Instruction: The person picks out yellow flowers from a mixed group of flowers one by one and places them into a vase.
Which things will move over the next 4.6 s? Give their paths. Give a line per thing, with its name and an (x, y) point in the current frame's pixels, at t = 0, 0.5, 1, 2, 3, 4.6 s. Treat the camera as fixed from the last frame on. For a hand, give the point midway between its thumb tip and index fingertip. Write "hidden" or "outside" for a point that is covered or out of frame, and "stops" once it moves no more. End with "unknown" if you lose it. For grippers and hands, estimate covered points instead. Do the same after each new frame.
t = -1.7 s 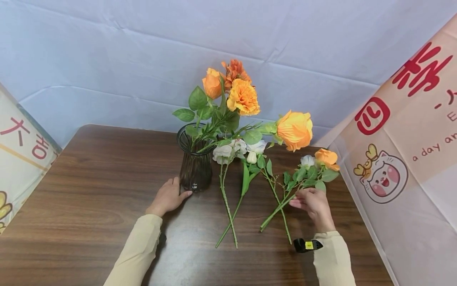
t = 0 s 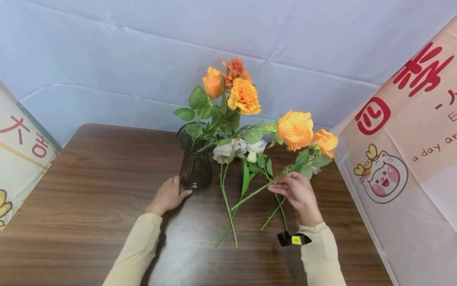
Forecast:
orange-yellow rose with leafy stem: (302, 160) (309, 152) (317, 144) (323, 126) (321, 123) (295, 109)
right hand: (285, 178) (290, 167) (291, 158) (291, 126) (283, 126) (256, 122)

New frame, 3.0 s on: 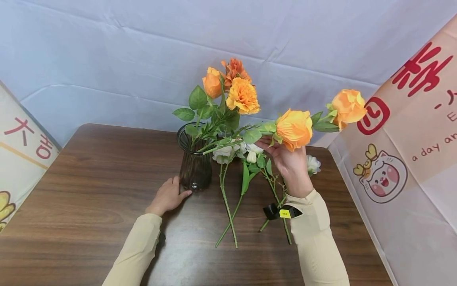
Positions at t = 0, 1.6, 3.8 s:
orange-yellow rose with leafy stem: (320, 123) (294, 109) (266, 113)
right hand: (282, 126) (256, 122) (257, 118)

